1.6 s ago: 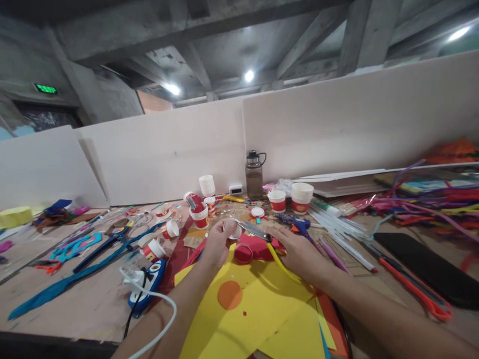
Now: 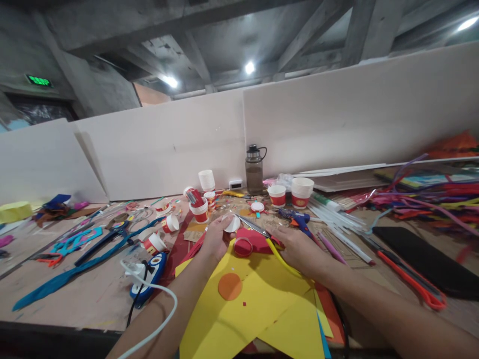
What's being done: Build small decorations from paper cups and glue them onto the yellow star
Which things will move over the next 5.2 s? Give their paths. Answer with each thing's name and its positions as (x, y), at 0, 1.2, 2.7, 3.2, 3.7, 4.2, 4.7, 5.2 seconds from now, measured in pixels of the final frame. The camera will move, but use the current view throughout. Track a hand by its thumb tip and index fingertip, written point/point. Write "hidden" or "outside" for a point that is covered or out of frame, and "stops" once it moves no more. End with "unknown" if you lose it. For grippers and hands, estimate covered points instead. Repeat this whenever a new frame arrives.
scissors with yellow and red handles: (269, 238) (268, 237) (270, 248) stops
right hand: (272, 244)/(260, 231) (272, 243)/(262, 225) (263, 249)/(270, 262) (263, 250)/(270, 263) (263, 252)/(264, 258) stops

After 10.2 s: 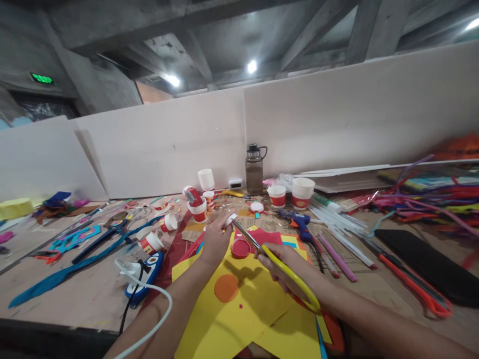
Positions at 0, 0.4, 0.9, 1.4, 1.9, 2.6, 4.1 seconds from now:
scissors with yellow and red handles: (264, 252) (265, 252) (265, 253) (265, 249) (269, 240) stops
white paper cup base: (231, 219) (231, 219) (231, 220) (223, 217) (224, 222) (228, 228) (231, 230)
left hand: (230, 223)/(236, 211) (231, 224)/(236, 211) (231, 223)/(236, 212) (228, 217)/(227, 215) (228, 215)/(227, 218) (231, 220)/(230, 223) (235, 218)/(235, 227)
right hand: (258, 255)/(260, 264) (259, 255)/(262, 265) (260, 254)/(261, 268) (257, 259)/(262, 262) (266, 248)/(262, 229) (272, 249)/(259, 229) (274, 247)/(261, 233)

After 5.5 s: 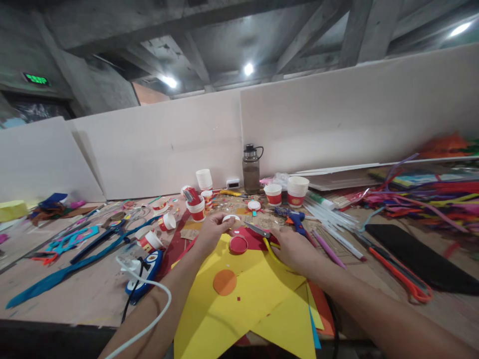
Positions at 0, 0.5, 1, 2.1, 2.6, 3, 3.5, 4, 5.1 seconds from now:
white paper cup base: (231, 219) (227, 218) (225, 211) (228, 212) (229, 212) (229, 211) (226, 212) (230, 221) (231, 228)
left hand: (236, 220)/(236, 221) (230, 214)/(232, 212) (228, 214)/(231, 205) (231, 216)/(234, 205) (231, 216)/(233, 205) (232, 216)/(234, 205) (228, 213)/(229, 206) (232, 214)/(233, 212) (235, 219)/(234, 221)
right hand: (274, 245)/(273, 238) (263, 241)/(258, 221) (258, 246)/(258, 253) (256, 249)/(259, 256) (256, 249)/(260, 257) (258, 248)/(262, 258) (254, 255)/(262, 259) (271, 238)/(261, 218) (275, 239)/(263, 227)

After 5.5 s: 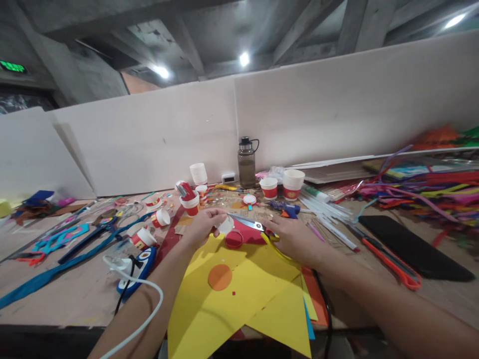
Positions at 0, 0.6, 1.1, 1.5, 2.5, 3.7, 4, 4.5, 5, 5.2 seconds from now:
scissors with yellow and red handles: (263, 231) (263, 230) (259, 232) (286, 235) stops
white paper cup base: (225, 225) (223, 217) (224, 215) (232, 217) (232, 220) (236, 218) stops
left hand: (229, 215)/(229, 216) (225, 210)/(223, 209) (225, 212)/(221, 208) (233, 219)/(227, 215) (230, 213)/(230, 216) (235, 219)/(236, 213) (234, 218)/(234, 213) (236, 222)/(234, 216) stops
right hand: (272, 234)/(258, 221) (270, 236)/(268, 229) (253, 224)/(252, 217) (235, 222)/(234, 218) (236, 217)/(235, 217) (242, 221)/(239, 217) (242, 221)/(238, 216) (244, 218)/(239, 214) (244, 219)/(240, 219) (243, 220)/(239, 218)

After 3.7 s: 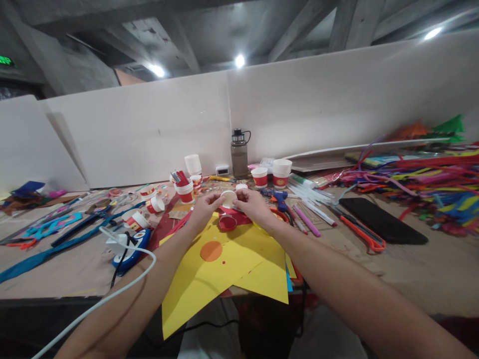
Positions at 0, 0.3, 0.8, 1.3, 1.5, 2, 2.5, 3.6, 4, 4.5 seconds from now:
scissors with yellow and red handles: (275, 213) (275, 213) (275, 213) (275, 213) (275, 213) (275, 213) (254, 216) (242, 189) (239, 201) (238, 203)
white paper cup base: (228, 199) (228, 199) (229, 197) (227, 198) (228, 200) (225, 199) (219, 196) (209, 190) (205, 186) (209, 186)
left hand: (227, 198)/(228, 195) (226, 198)/(227, 195) (227, 201)/(226, 198) (229, 202)/(228, 193) (228, 201)/(228, 196) (226, 199)/(226, 197) (219, 193)/(218, 191) (211, 188)/(209, 186) (208, 185)/(207, 182) (211, 186)/(211, 181)
right hand: (234, 202)/(230, 199) (233, 202)/(230, 198) (235, 199)/(231, 196) (236, 200)/(232, 200) (235, 200)/(231, 199) (234, 203)/(230, 204) (249, 195)/(246, 191) (241, 204)/(235, 183) (238, 211)/(234, 209) (237, 214)/(234, 213)

